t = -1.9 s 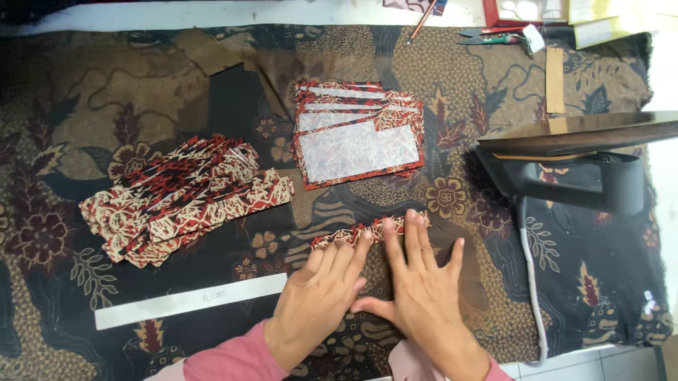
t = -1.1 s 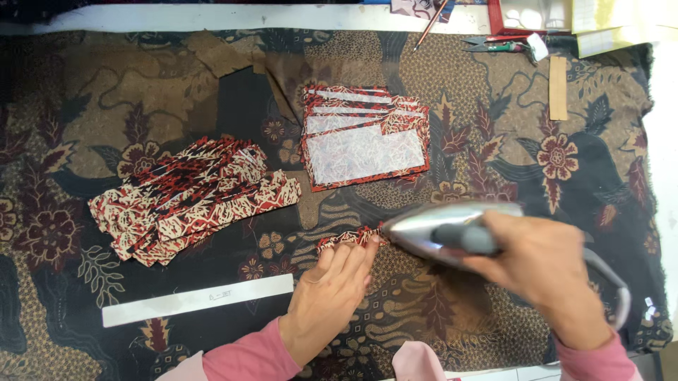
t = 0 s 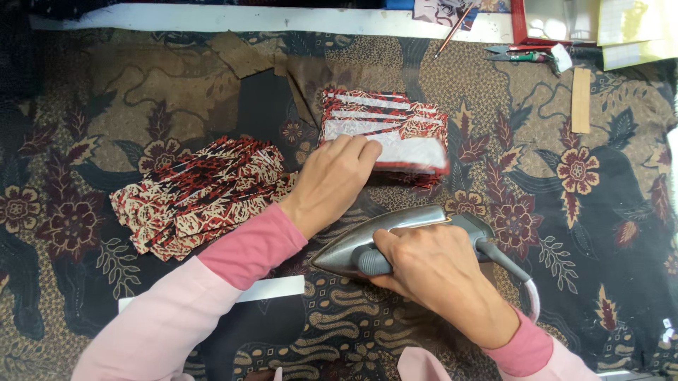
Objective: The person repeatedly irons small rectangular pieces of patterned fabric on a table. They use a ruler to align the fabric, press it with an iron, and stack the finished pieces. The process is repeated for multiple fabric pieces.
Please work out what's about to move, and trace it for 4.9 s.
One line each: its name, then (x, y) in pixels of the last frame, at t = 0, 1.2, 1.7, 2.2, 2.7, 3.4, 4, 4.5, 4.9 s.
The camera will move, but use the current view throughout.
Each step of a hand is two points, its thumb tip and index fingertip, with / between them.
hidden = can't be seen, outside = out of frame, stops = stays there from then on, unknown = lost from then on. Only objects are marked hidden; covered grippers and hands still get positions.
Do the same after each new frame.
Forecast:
steam iron: (400, 243) (521, 253) (573, 187) (600, 185) stops
white ruler strip: (254, 290) (254, 290) (254, 290) (216, 290) (350, 267) (389, 250) (386, 249) (388, 248) (393, 242)
red patterned fabric piece: hidden (396, 236) (306, 207) (266, 196) stops
red patterned fabric piece: (394, 153) (401, 180) (401, 180) (395, 181) (397, 245) (398, 244) (400, 241) (402, 238) (405, 238)
left hand: (362, 167)/(368, 155) (360, 238)/(357, 227) (268, 214)/(271, 196) (253, 288)/(257, 247) (355, 277)/(353, 259) (333, 246)/(330, 239) (354, 283)/(373, 257) (366, 267)/(366, 254) (355, 261)/(370, 242)
right hand: (375, 280)/(390, 251) (497, 256)/(520, 234) (606, 224)/(591, 220) (394, 249)/(397, 208) (421, 302)/(423, 269) (448, 252)/(482, 231) (435, 282)/(436, 251) (435, 264)/(440, 252) (443, 259)/(440, 245)

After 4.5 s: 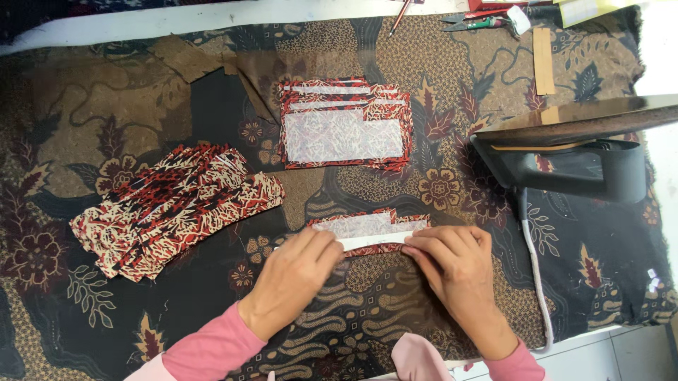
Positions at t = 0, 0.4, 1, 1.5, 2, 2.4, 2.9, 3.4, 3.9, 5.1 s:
steam iron: (569, 148) (569, 148) (569, 148) (569, 148) (569, 148) (569, 148) (569, 148) (565, 136) (405, 228) (384, 233)
white ruler strip: (360, 242) (364, 232) hidden hidden (280, 251) (152, 272) (133, 310) stops
red patterned fabric piece: (369, 233) (372, 232) (366, 227) (362, 225) (367, 225) (369, 223) (364, 224) (369, 222) (324, 235) (324, 235)
red patterned fabric piece: (343, 138) (343, 138) (343, 138) (343, 138) (343, 138) (343, 138) (343, 138) (343, 138) (343, 138) (388, 157)
left hand: (339, 266)/(337, 253) (327, 262)/(337, 241) (331, 257)/(339, 239) (330, 232)/(328, 223) (289, 247)/(318, 226) (88, 288)/(108, 267) (368, 267)/(366, 221) (367, 264)/(366, 220) (306, 200)/(318, 185) (365, 174)/(358, 172)
right hand: (409, 252)/(412, 240) (417, 245)/(411, 232) (428, 248)/(402, 224) (408, 235)/(401, 209) (333, 297)/(347, 216) (332, 295)/(347, 216) (360, 290)/(416, 207) (561, 175)/(587, 163) (372, 254)/(399, 229) (351, 254)/(365, 231)

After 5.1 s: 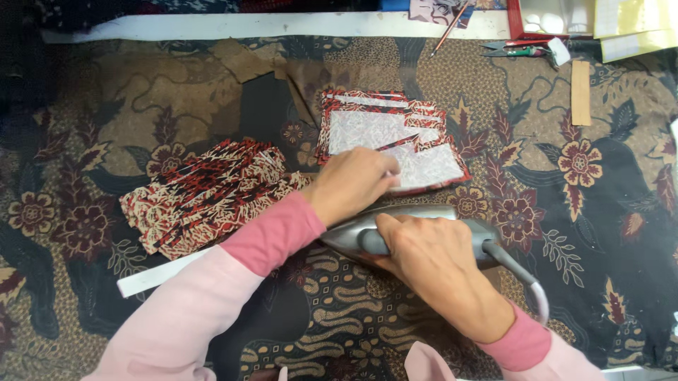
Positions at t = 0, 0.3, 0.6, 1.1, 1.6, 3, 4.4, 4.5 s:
steam iron: (408, 237) (454, 242) (505, 257) (585, 201) (587, 179) stops
white ruler strip: (169, 271) (169, 271) (169, 271) (169, 271) (169, 271) (412, 243) (399, 232) (398, 230)
red patterned fabric piece: (350, 234) (350, 234) (392, 236) (390, 232) (253, 210) (267, 204) stops
red patterned fabric piece: (415, 169) (407, 173) (395, 174) (395, 174) (395, 174) (395, 247) (394, 235) (395, 236)
left hand: (393, 182)/(387, 179) (365, 207)/(363, 204) (357, 228)/(364, 214) (361, 239)/(366, 229) (221, 217)/(223, 210) (340, 259)/(339, 252) (358, 263)/(364, 250) (355, 261)/(364, 248)
right hand: (374, 255)/(390, 234) (416, 254)/(443, 240) (466, 259)/(494, 245) (563, 212)/(573, 219) (500, 254)/(506, 246) (455, 232)/(478, 215) (438, 242)/(440, 234) (438, 239)/(442, 224)

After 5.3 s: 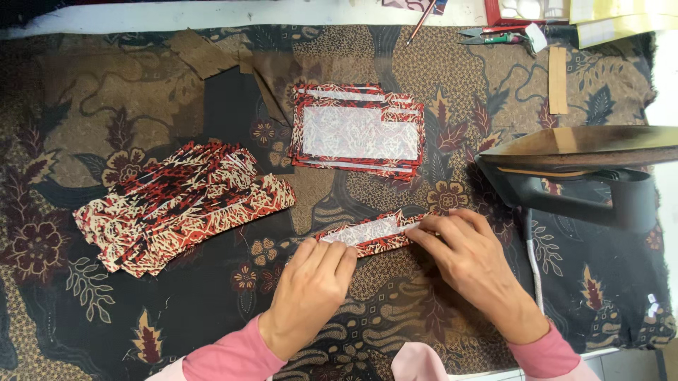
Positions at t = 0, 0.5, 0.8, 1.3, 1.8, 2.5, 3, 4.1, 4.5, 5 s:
steam iron: (574, 171) (574, 171) (574, 171) (574, 171) (574, 171) (562, 170) (418, 233) (390, 240) (453, 242) (507, 234)
white ruler strip: hidden hidden (426, 219) (258, 270) outside stops
red patterned fabric piece: (371, 234) (372, 231) (379, 229) (379, 231) (375, 231) (378, 229) (335, 250) (335, 250) (335, 250) (389, 232)
red patterned fabric piece: (359, 133) (359, 133) (359, 133) (359, 133) (359, 133) (359, 133) (359, 133) (406, 155) (390, 177) (384, 177)
left hand: (343, 269)/(349, 248) (328, 254)/(337, 234) (335, 246)/(337, 235) (215, 287)/(244, 266) (355, 298)/(362, 236) (369, 274)/(372, 229) (307, 225)/(321, 215) (381, 186)/(368, 173) (346, 213)/(341, 211) (350, 236)/(352, 223)
right hand: (432, 246)/(410, 226) (427, 229)/(410, 217) (353, 302)/(367, 226) (347, 307)/(356, 225) (348, 308)/(358, 225) (552, 192)/(576, 194) (389, 264)/(410, 234) (361, 270)/(384, 244) (416, 260)/(447, 238) (492, 241)/(515, 217)

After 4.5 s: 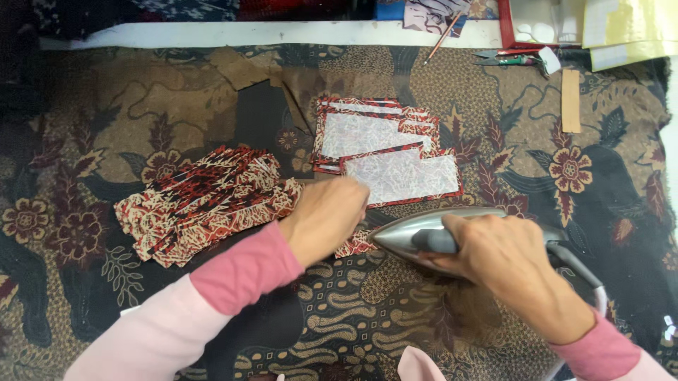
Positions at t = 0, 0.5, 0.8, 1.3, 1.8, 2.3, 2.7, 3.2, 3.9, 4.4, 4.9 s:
steam iron: (461, 241) (514, 238) (580, 191) (580, 175) stops
white ruler strip: (129, 311) (129, 311) (129, 311) (129, 311) (263, 270) (402, 244) (401, 238) (393, 238) (391, 233) (391, 228) (416, 223)
red patterned fabric piece: (358, 244) (399, 230) (376, 231) (245, 212) (260, 203) stops
red patterned fabric piece: (400, 177) (395, 176) (395, 176) (395, 176) (392, 235) (390, 241) (389, 241) (391, 239) (389, 233) stops
left hand: (358, 211)/(353, 210) (361, 234)/(363, 221) (339, 232)/(347, 217) (210, 206)/(214, 192) (269, 283)/(267, 272) (330, 252)/(330, 239) (327, 254)/(328, 240) (336, 264)/(358, 248) (357, 261)/(358, 249) (353, 267)/(363, 248) (348, 258)/(358, 238)
right hand: (425, 256)/(455, 237) (500, 243)/(522, 221) (600, 196)/(582, 188) (456, 243)/(463, 225) (399, 286)/(390, 261) (456, 248)/(470, 230) (446, 239)/(467, 223) (443, 259)/(430, 240) (427, 251)/(430, 242) (428, 251)/(420, 234) (426, 250)/(420, 230)

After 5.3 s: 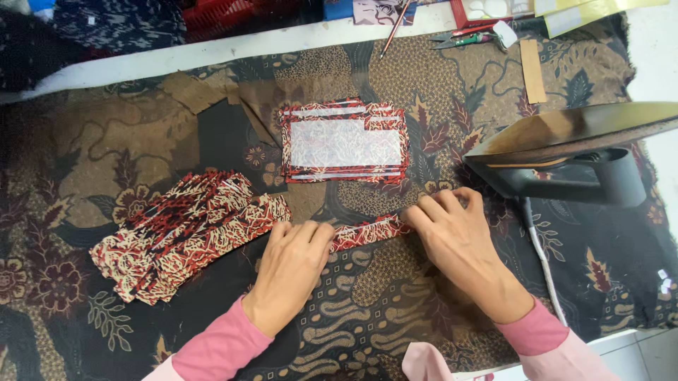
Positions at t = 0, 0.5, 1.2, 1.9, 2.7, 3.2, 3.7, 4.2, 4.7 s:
steam iron: (564, 151) (564, 151) (564, 151) (564, 151) (426, 230) (379, 236) (380, 237) (456, 239) (496, 234)
white ruler strip: (411, 220) (434, 210) (204, 298) (184, 309) stops
red patterned fabric piece: (368, 232) (375, 227) (380, 228) (377, 224) (338, 246) (338, 246) (338, 246) (338, 246) (379, 238)
red patterned fabric piece: (344, 144) (344, 144) (344, 144) (344, 144) (344, 144) (345, 140) (362, 158) (363, 182) (359, 181)
left hand: (326, 245)/(332, 234) (330, 240)/(332, 233) (143, 316)/(153, 299) (363, 265)/(363, 227) (313, 236)/(329, 223) (330, 173)/(328, 168) (349, 186)/(337, 174) (340, 224)/(334, 218) (345, 228)/(347, 222)
right hand: (423, 227)/(410, 217) (347, 303)/(350, 219) (346, 298)/(353, 219) (449, 236)/(501, 204) (392, 258)/(412, 230) (346, 269)/(366, 243) (346, 264)/(365, 241) (414, 250)/(433, 229) (486, 238)/(508, 217)

